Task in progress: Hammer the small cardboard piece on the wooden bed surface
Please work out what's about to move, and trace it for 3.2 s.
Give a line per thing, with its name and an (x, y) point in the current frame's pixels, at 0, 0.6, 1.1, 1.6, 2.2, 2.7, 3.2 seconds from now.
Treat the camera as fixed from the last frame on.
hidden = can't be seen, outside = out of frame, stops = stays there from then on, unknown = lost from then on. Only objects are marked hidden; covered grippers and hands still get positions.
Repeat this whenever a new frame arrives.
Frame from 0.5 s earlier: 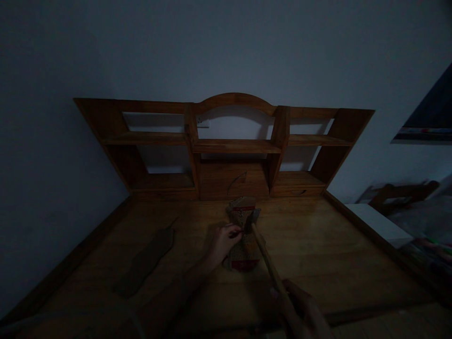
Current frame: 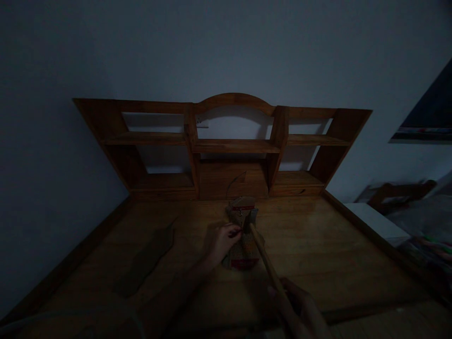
wooden-handled hammer: hidden (275, 248) (270, 252) (268, 254) stops

